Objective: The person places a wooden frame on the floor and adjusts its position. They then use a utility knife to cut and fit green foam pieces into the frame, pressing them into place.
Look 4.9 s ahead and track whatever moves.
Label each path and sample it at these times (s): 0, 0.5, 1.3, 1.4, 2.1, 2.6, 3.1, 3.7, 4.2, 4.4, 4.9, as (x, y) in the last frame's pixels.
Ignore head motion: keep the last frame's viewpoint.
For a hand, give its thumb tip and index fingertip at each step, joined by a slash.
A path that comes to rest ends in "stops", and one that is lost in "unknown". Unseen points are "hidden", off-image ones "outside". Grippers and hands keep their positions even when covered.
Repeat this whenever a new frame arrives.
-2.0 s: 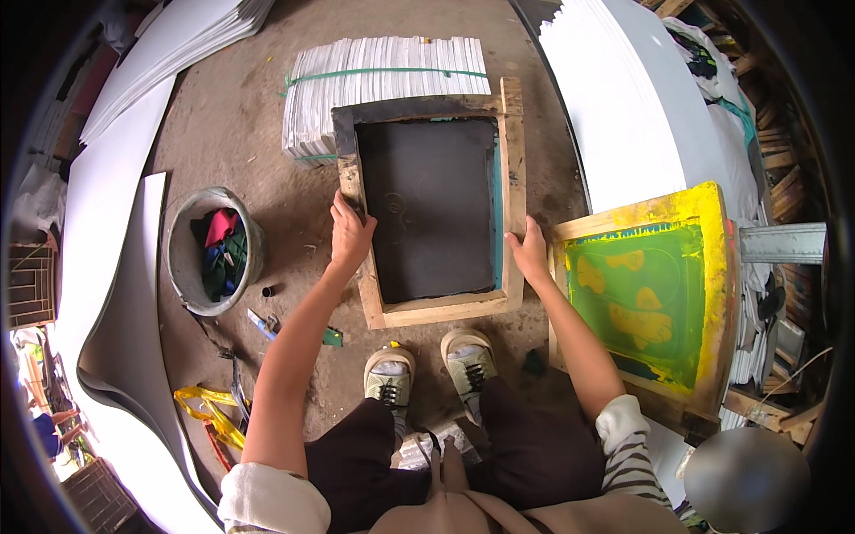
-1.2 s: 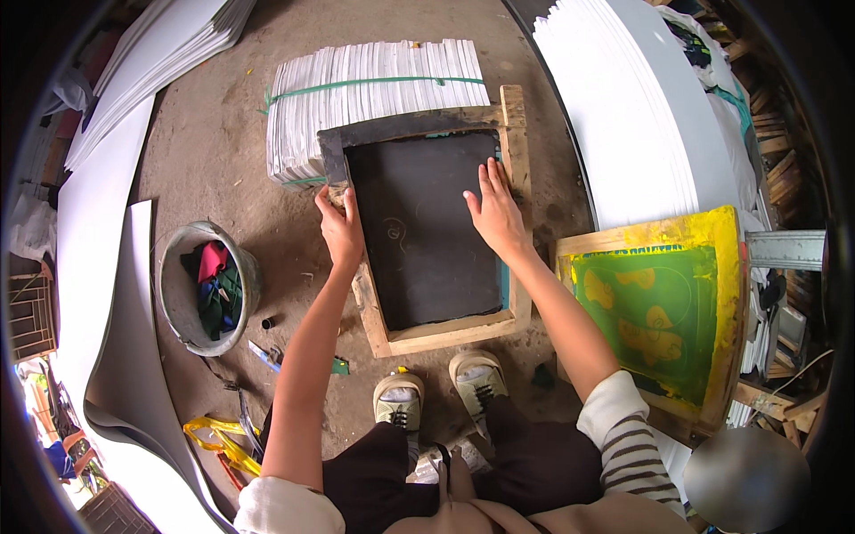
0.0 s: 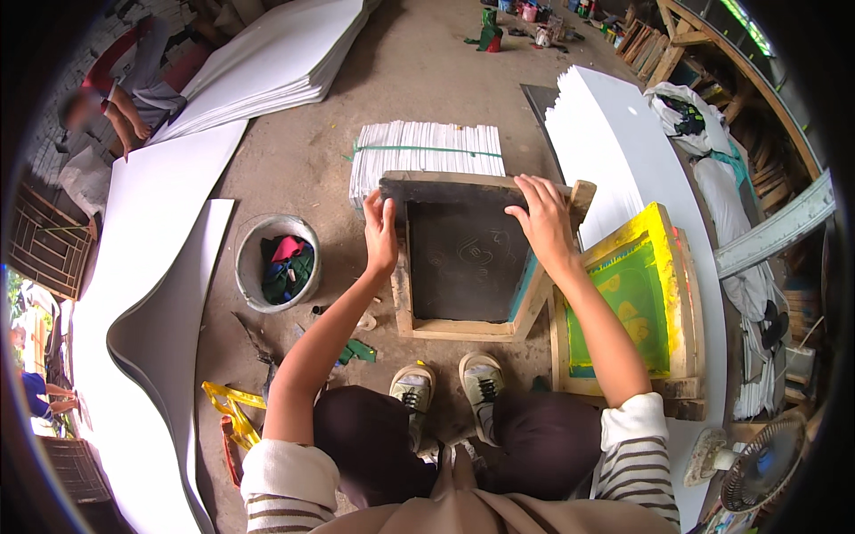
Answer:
wooden frame with black screen: (468, 258) (473, 276) (456, 249) (448, 254) (458, 241) (455, 236) (461, 233) stops
left hand: (392, 201)/(383, 192) (387, 191)/(390, 187) (401, 229)/(374, 199) (397, 231)/(374, 205) (411, 200)/(382, 190) (378, 240)/(359, 221) (297, 321)/(286, 298) (303, 292)/(291, 293) (294, 301)/(291, 301) (282, 283)/(276, 293) (240, 322)/(224, 314)
right hand: (510, 208)/(521, 178) (549, 241)/(537, 208) (516, 251)/(532, 232) (510, 249)/(524, 229) (503, 184)/(515, 186) (462, 178)/(470, 163) (333, 289)/(313, 275) (343, 287)/(334, 279) (351, 287)/(345, 278) (345, 279)/(333, 267) (263, 312)/(264, 300)

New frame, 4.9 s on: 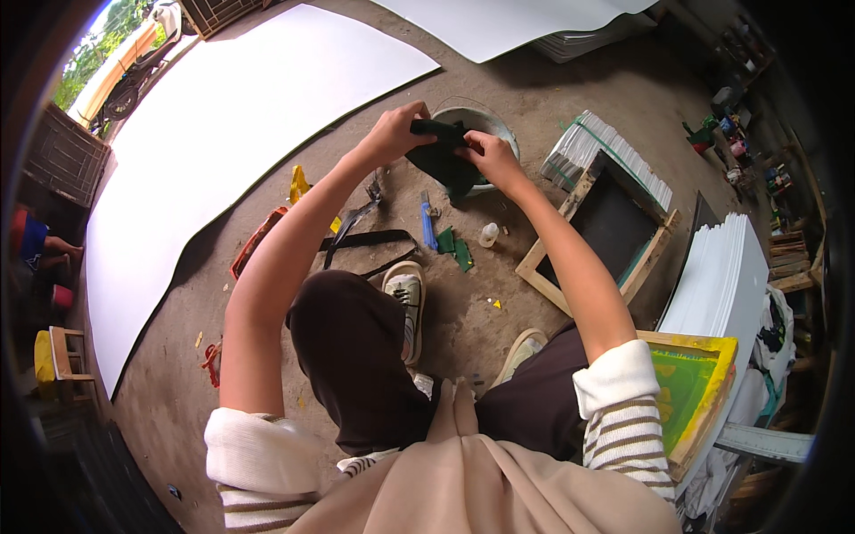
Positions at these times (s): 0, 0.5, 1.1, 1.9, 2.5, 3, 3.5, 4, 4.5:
blue utility knife: (427, 224) (429, 221) (426, 220) (683, 225) (692, 240) (677, 238) (671, 233) (653, 241) (626, 225)
dark green cloth piece: (442, 156) (367, 186) (385, 200) (644, 225) (633, 236) (626, 232) (617, 255) (584, 240) (587, 220)
left hand: (435, 139)/(424, 122) (366, 180)/(362, 172) (390, 201)/(381, 199) (646, 201)/(653, 198) (604, 230)/(619, 203) (624, 214)/(611, 206) (618, 242)/(625, 233) (605, 205)/(620, 195) (601, 202)/(621, 187)
right hand: (458, 151)/(462, 145) (430, 227)/(432, 214) (428, 237)/(432, 215) (671, 213)/(658, 217) (662, 237)/(678, 247) (646, 240)/(662, 246) (639, 237)/(654, 244) (640, 247)/(651, 251) (624, 242)/(636, 239)

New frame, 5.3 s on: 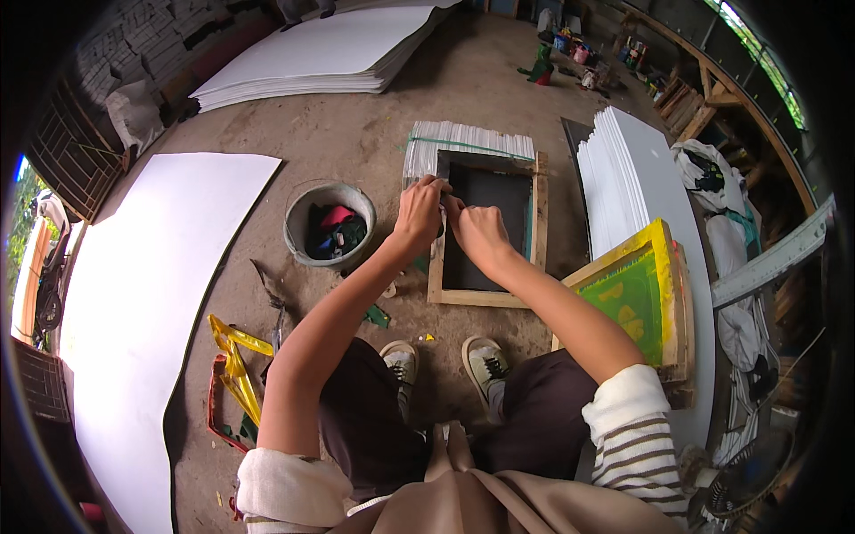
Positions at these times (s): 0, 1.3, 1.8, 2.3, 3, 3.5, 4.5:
blue utility knife: hidden (505, 212) (477, 203) (477, 202) (490, 185) (485, 189) (440, 190)
dark green cloth piece: (440, 220) (438, 252) (461, 251) (466, 255) (458, 239) (446, 239) (421, 232)
left hand: (430, 199)/(446, 186) (442, 234)/(455, 214) (460, 222)/(453, 213) (455, 220)/(450, 203) (450, 222)/(448, 198) (440, 207)/(447, 194) (432, 201)/(441, 179)
right hand: (459, 213)/(458, 204) (492, 223)/(501, 217) (462, 227)/(462, 211) (459, 223)/(463, 203) (471, 202)/(481, 191) (473, 203)/(484, 188) (464, 209)/(458, 193)

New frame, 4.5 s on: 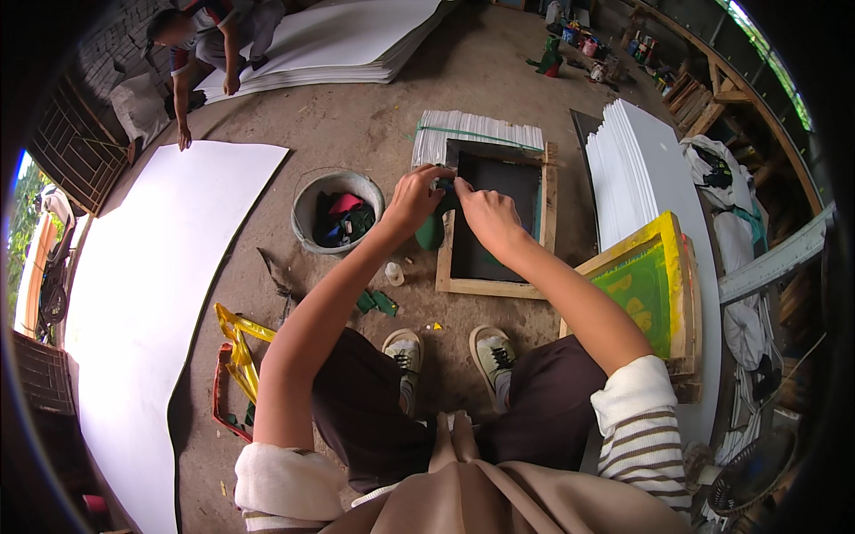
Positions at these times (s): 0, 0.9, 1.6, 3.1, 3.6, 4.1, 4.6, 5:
blue utility knife: (449, 183) (455, 194) (469, 192) (461, 219) (422, 267) (406, 265) stops
dark green cloth piece: (430, 224) (445, 209) (446, 241) (395, 229) (386, 251) (438, 237) (558, 253) (536, 264)
left hand: (441, 193)/(450, 171) (422, 191)/(436, 164) (431, 213)/(444, 202) (390, 223)/(388, 217) (383, 245)/(384, 238) (434, 224)/(433, 216) (456, 245)/(458, 238) (481, 268)/(485, 261)
right hand: (473, 202)/(467, 186) (476, 211)/(476, 206) (451, 205)/(458, 197) (452, 218)/(459, 220) (424, 259)/(426, 250) (439, 232)/(439, 233) (561, 255)/(556, 250) (542, 267)/(535, 263)

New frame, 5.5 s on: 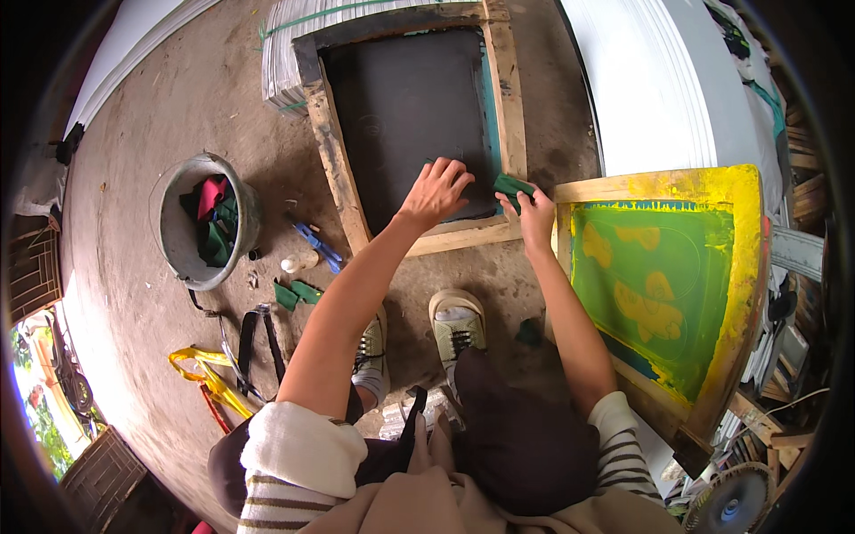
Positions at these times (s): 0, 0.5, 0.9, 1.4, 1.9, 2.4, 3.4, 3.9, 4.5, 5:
dark green cloth piece: (513, 188) (480, 206) (419, 210) (397, 230) (388, 200) (403, 189) (415, 182) (460, 59) (420, 78) (444, 70)
small green cloth scrap: (407, 211) (384, 239) (365, 262) stops
small clear plastic bottle: (299, 262) (299, 262) (299, 262) (306, 259) (340, 220) (377, 204) (312, 204) (304, 207) stops
left hand: (459, 198)/(472, 178) (401, 226)/(403, 220) (356, 265)/(358, 248) (320, 260)/(300, 250) (354, 218)/(355, 211) (392, 216)/(372, 197) (329, 204)/(316, 191) (347, 146)/(312, 128) (357, 144)/(322, 132) (353, 152)/(319, 136)
right hand: (521, 192)/(511, 184) (487, 207)/(474, 202) (412, 206)/(410, 207) (398, 219)/(396, 219) (399, 192)/(394, 186) (418, 185)/(407, 176) (423, 175)/(415, 169) (467, 74)/(452, 53) (418, 117)/(414, 82) (452, 134)/(453, 99)

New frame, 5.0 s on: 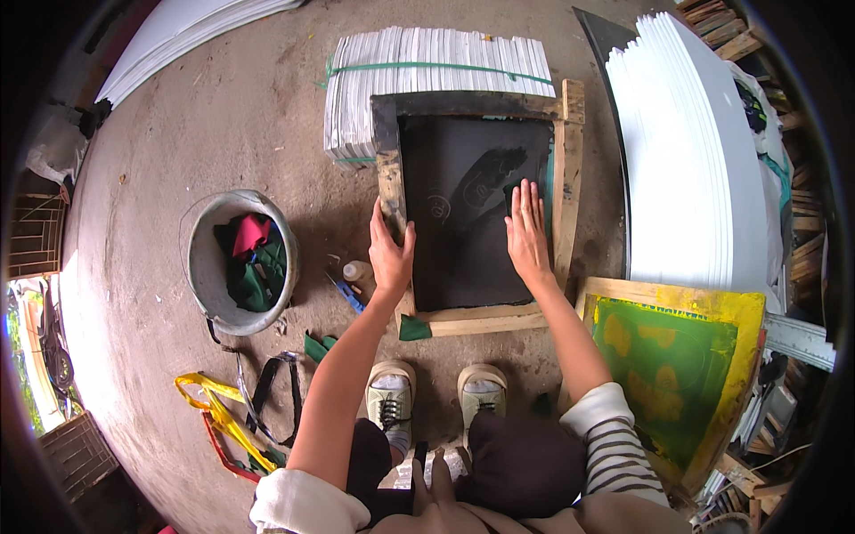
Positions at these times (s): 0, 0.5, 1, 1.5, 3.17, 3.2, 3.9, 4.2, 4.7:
wooden frame with black screen: (474, 214) (481, 213) (480, 213) (475, 212) (484, 231) stops
dark green cloth piece: (509, 155) (532, 152) (525, 149) (531, 131) hidden hidden hidden hidden hidden
left hand: (410, 223)/(377, 199) (412, 223)/(380, 199) (419, 220)/(384, 200) (415, 221)/(381, 203) (413, 240)/(387, 215) (411, 240)/(386, 215) (406, 234)/(385, 212) (404, 234)/(383, 212) (412, 235)/(385, 212)
right hand: (505, 219)/(514, 186) (501, 182)/(513, 152) (491, 182)/(515, 149) (503, 165)/(519, 133) (494, 196)/(515, 167) (496, 196)/(520, 168) (439, 223)/(436, 191) (461, 221)/(466, 188) (470, 228)/(480, 199)

